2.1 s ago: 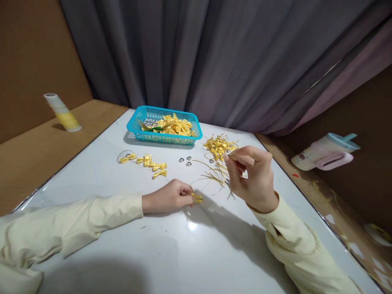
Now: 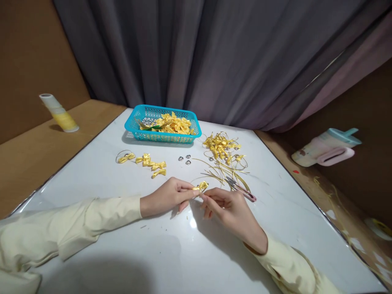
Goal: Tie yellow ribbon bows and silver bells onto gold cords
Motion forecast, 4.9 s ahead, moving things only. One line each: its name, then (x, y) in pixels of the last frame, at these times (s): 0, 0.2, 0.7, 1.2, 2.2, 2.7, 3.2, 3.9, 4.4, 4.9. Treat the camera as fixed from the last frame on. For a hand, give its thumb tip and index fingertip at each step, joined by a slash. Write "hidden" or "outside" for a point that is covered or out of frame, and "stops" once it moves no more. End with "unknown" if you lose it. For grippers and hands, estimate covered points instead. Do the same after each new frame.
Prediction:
left hand: (201, 192)/(194, 206) (202, 191)/(194, 206) (200, 192)/(194, 203) (199, 191)/(192, 202) (201, 183)/(190, 202) (203, 191)/(196, 202) (203, 187)/(191, 200) (201, 188)/(193, 199) (201, 189)/(192, 199) (202, 197)/(194, 205)
right hand: (202, 196)/(200, 206) (202, 199)/(196, 205) (231, 180)/(226, 179) (201, 201)/(202, 211) (201, 195)/(204, 207) (202, 195)/(204, 208) (201, 194)/(203, 203) (202, 198)/(200, 195) (209, 185)/(211, 192) (208, 186)/(209, 191)

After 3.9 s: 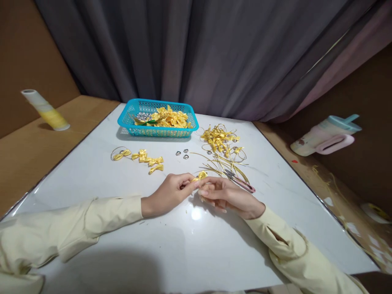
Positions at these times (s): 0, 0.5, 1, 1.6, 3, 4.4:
yellow ribbon bow with bell and cord loop: (201, 176) (200, 177) (200, 186) (202, 189) (203, 196) (204, 199)
left hand: (199, 182)/(191, 194) (199, 183)/(190, 193) (200, 191)/(192, 199) (200, 194)/(194, 202) (200, 202)/(193, 208) (200, 204)/(195, 211)
right hand: (200, 192)/(199, 189) (207, 179)/(210, 185) (205, 180)/(207, 184) (207, 180)/(209, 188) (205, 186)/(211, 196) (205, 188)/(210, 196)

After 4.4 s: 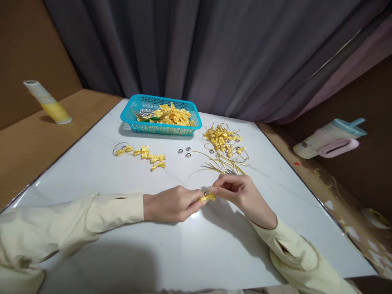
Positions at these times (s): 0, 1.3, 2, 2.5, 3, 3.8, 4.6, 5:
yellow ribbon bow with bell and cord loop: (207, 198) (207, 199) (205, 189) (201, 180) (200, 174) (206, 175) (210, 177) (207, 175)
left hand: (203, 203)/(197, 209) (202, 206)/(198, 211) (201, 193)/(195, 201) (200, 186)/(192, 193) (198, 178)/(187, 187) (204, 180)/(198, 190) (208, 177)/(199, 188) (205, 177)/(196, 186)
right hand: (209, 187)/(212, 196) (209, 190)/(214, 196) (215, 188)/(215, 197) (210, 189)/(211, 197) (202, 192)/(206, 188) (198, 188)/(200, 203) (200, 190)/(208, 209) (199, 188)/(205, 203)

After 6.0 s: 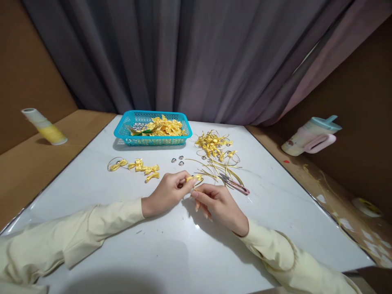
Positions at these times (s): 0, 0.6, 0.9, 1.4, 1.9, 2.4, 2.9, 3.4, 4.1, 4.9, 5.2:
yellow ribbon bow with bell and cord loop: (195, 178) (190, 176) (193, 181) (194, 184) (198, 200) (199, 201) (199, 205) (199, 211) (199, 215) (192, 219) (191, 224)
left hand: (194, 181)/(185, 190) (193, 177)/(183, 186) (196, 182)/(185, 190) (198, 186)/(188, 194) (199, 203)/(189, 205) (202, 203)/(194, 208) (203, 206)/(197, 210) (203, 213)/(191, 217) (200, 220)/(188, 221) (196, 219)/(185, 218) (195, 228)/(187, 223)
right hand: (192, 191)/(197, 208) (198, 186)/(202, 189) (193, 194)/(195, 201) (195, 193)/(199, 198) (193, 192)/(194, 183) (194, 189)/(198, 176) (195, 190)/(195, 176) (205, 176)/(209, 164) (214, 167)/(218, 164) (194, 213)/(207, 217) (192, 219)/(205, 221)

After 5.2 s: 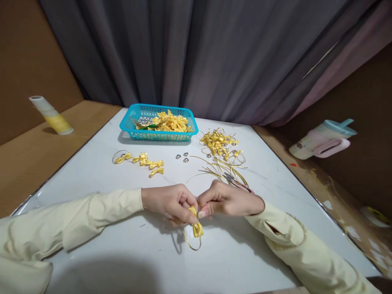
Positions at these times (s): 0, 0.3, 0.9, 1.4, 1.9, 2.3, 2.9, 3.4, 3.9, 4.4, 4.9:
yellow ribbon bow with bell and cord loop: (195, 222) (195, 223) (200, 210) (204, 205) (200, 205) (198, 202) (196, 190) (197, 190) stops
pink-handled thread snips: (236, 183) (236, 183) (236, 183) (236, 183) (236, 183) (236, 183) (240, 187) (258, 192) (208, 200) (201, 197) (201, 196)
left hand: (200, 226)/(191, 221) (199, 225)/(190, 222) (201, 199)/(189, 212) (204, 198)/(193, 205) (203, 198)/(205, 193) (204, 193)/(206, 199) (199, 182)/(201, 186) (199, 182)/(202, 187) (199, 181)/(201, 186) stops
right hand: (196, 217)/(210, 220) (195, 215)/(209, 219) (199, 202)/(211, 209) (201, 191)/(206, 197) (205, 179)/(198, 174) (234, 169)/(233, 173) (250, 188)/(249, 196) (259, 197)/(263, 191) (212, 203)/(215, 207) (203, 199)/(205, 208) (202, 197)/(205, 205)

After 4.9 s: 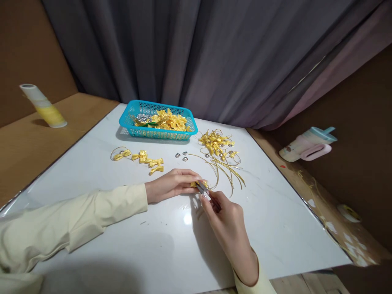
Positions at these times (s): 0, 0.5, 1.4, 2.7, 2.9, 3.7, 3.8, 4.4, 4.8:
yellow ribbon bow with bell and cord loop: (198, 185) (199, 185) (200, 186) (200, 186) (202, 186) (198, 192) (199, 193) (194, 187) (194, 187)
pink-handled thread snips: (206, 193) (205, 193) (205, 194) (233, 191) (238, 197) stops
left hand: (201, 178)/(203, 181) (200, 178)/(202, 180) (201, 179)/(201, 181) (199, 174)/(198, 177) (201, 174)/(198, 178) (208, 186)/(203, 191) (207, 191)/(204, 193) (193, 190)/(196, 186) (195, 191)/(197, 191)
right hand: (204, 195)/(206, 202) (204, 194)/(207, 205) (203, 194)/(206, 205) (231, 190)/(232, 190) (220, 190)/(216, 183) (206, 193)/(204, 194) (207, 192)/(202, 192) (206, 195)/(204, 182) (207, 186)/(199, 182)

